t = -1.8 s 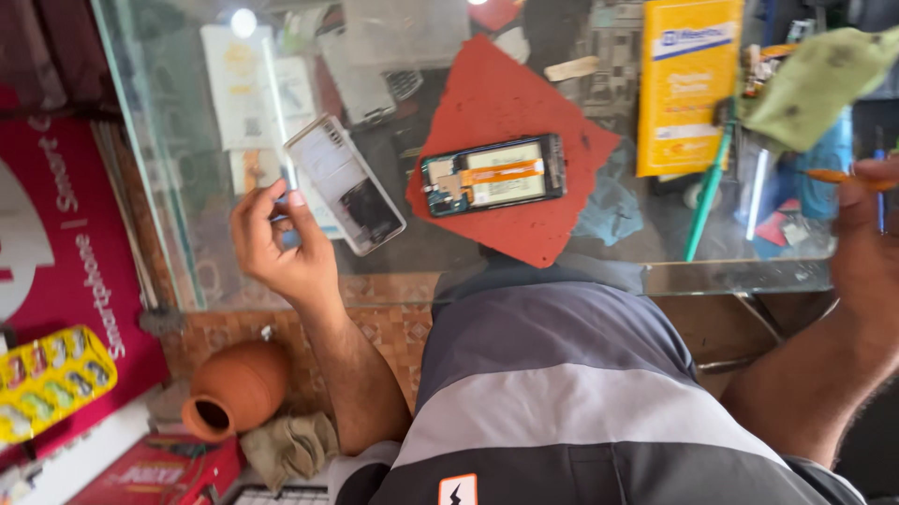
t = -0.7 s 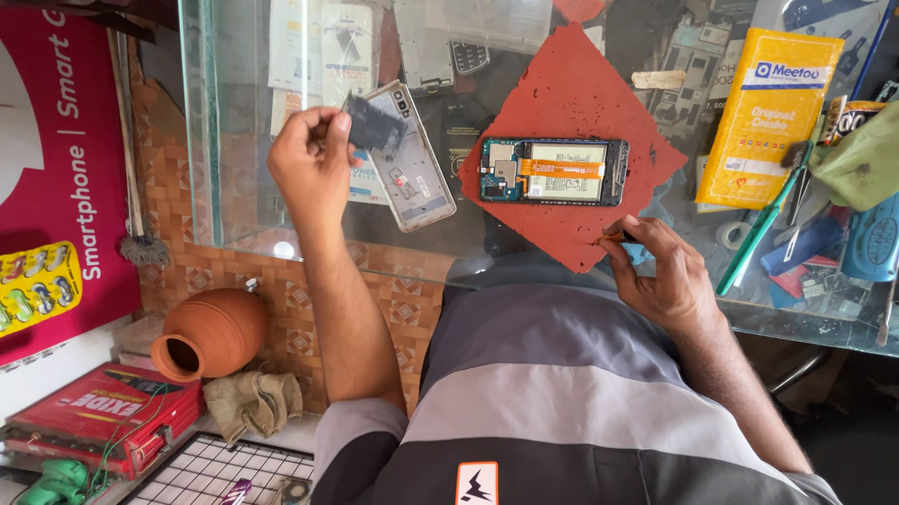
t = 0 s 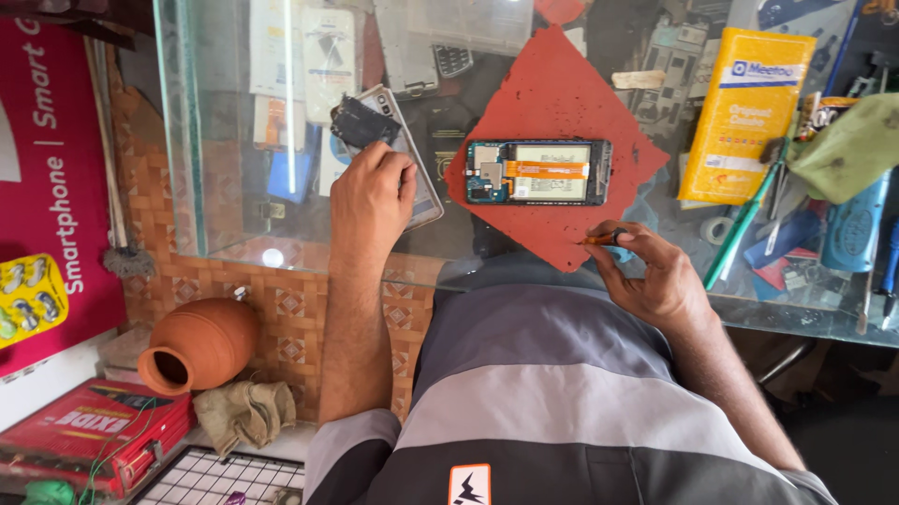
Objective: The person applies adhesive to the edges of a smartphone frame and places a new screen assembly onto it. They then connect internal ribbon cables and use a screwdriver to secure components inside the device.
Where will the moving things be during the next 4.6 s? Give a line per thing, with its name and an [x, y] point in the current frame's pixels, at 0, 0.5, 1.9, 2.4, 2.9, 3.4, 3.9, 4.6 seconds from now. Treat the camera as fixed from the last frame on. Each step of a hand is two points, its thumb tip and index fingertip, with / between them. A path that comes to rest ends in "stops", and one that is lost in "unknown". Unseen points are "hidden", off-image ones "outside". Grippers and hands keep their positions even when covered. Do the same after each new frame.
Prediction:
orange precision screwdriver: [604, 238] [665, 242] [639, 279] [629, 141] [626, 141] [619, 138] [619, 138] [611, 136]
left hand: [413, 166]/[405, 166] [534, 226]/[507, 205] [579, 244]/[556, 225] [571, 171]/[585, 123] [580, 177]/[586, 125] [601, 214]/[575, 131] stops
right hand: [594, 250]/[627, 234] [638, 244]/[713, 253] [608, 265]/[670, 285] [622, 154]/[664, 142] [611, 151]/[657, 137] [596, 145]/[644, 121] [592, 148]/[636, 130] [598, 147]/[647, 127]

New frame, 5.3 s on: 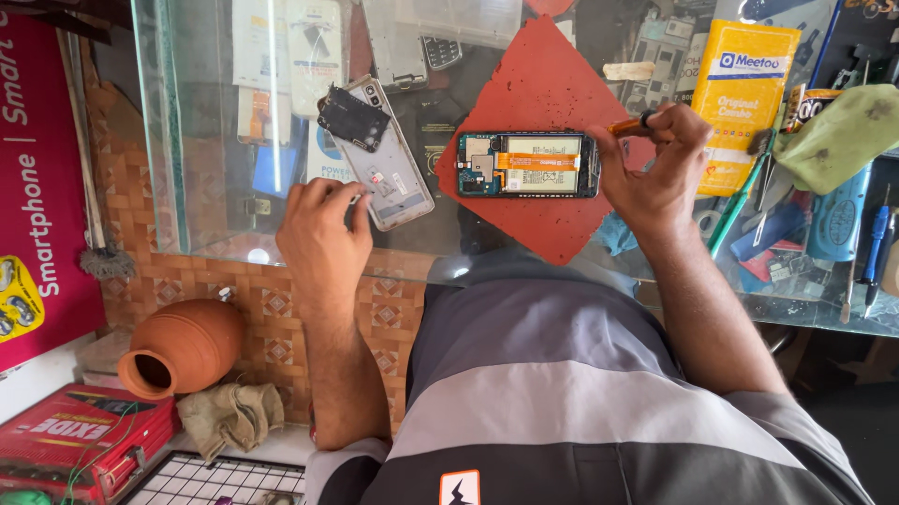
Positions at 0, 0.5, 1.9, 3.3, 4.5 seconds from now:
orange precision screwdriver: [628, 128] [626, 121] [644, 236] [632, 157] [633, 154]
left hand: [365, 197]/[360, 189] [380, 187]/[370, 184] [583, 223]/[554, 186] [385, 155]/[380, 142] [420, 179]/[400, 172]
right hand: [601, 132]/[655, 117] [602, 132]/[660, 117] [620, 235]/[688, 255] [605, 171]/[661, 155] [599, 167]/[660, 153]

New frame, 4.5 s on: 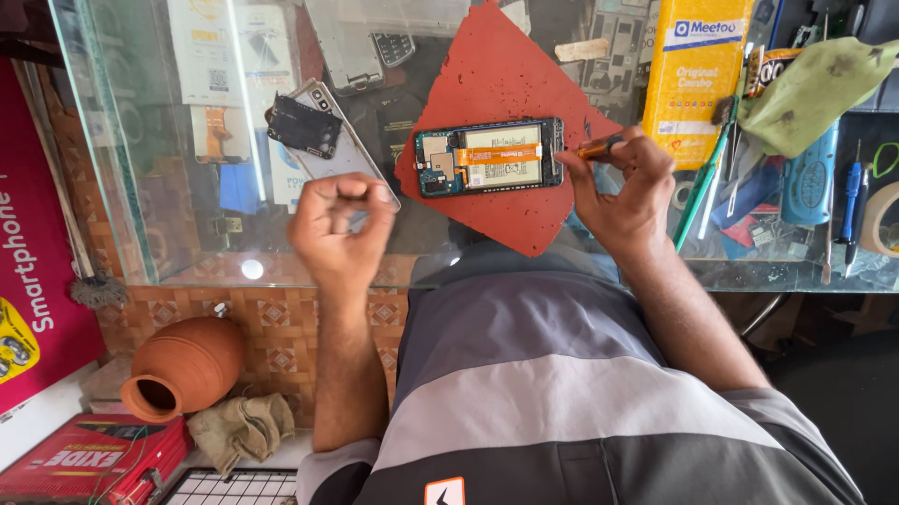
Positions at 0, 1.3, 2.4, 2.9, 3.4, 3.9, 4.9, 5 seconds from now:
orange precision screwdriver: [596, 147] [635, 164] [588, 208] [576, 181] [556, 185] [573, 190] [578, 176] [580, 177]
left hand: [382, 193]/[359, 189] [527, 211]/[499, 193] [546, 203]/[515, 180] [535, 204]/[536, 162] [480, 185]/[480, 159] [315, 188]/[303, 163] [356, 209]/[352, 203] [355, 208]/[351, 204]
right hand: [564, 162]/[621, 146] [596, 160]/[668, 165] [571, 209]/[614, 214] [572, 188]/[601, 185] [550, 190]/[582, 181] [555, 193]/[594, 180] [556, 190]/[602, 183] [552, 187]/[604, 181]

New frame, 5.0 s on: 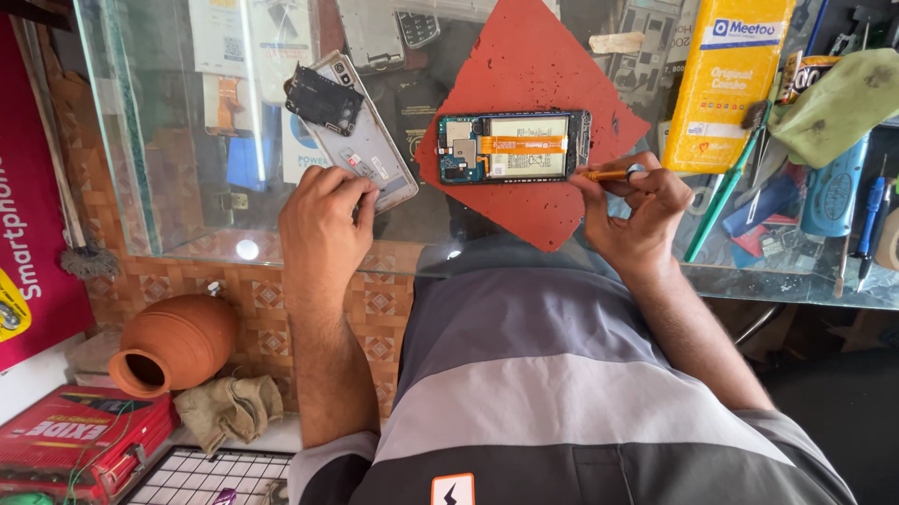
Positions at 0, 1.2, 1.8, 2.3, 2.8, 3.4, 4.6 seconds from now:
orange precision screwdriver: [607, 174] [647, 243] [631, 244] [628, 245] [610, 161] [603, 158] [598, 152]
left hand: [373, 193]/[369, 188] [569, 221]/[547, 192] [568, 224]/[542, 200] [566, 221]/[541, 199] [559, 168]/[566, 135] [545, 168]/[564, 132] [560, 170]/[538, 108]
right hand: [576, 182]/[633, 179] [621, 236]/[703, 257] [605, 238]/[681, 265] [602, 237]/[673, 265] [602, 169]/[641, 173] [595, 162]/[636, 157] [575, 154]/[628, 144]

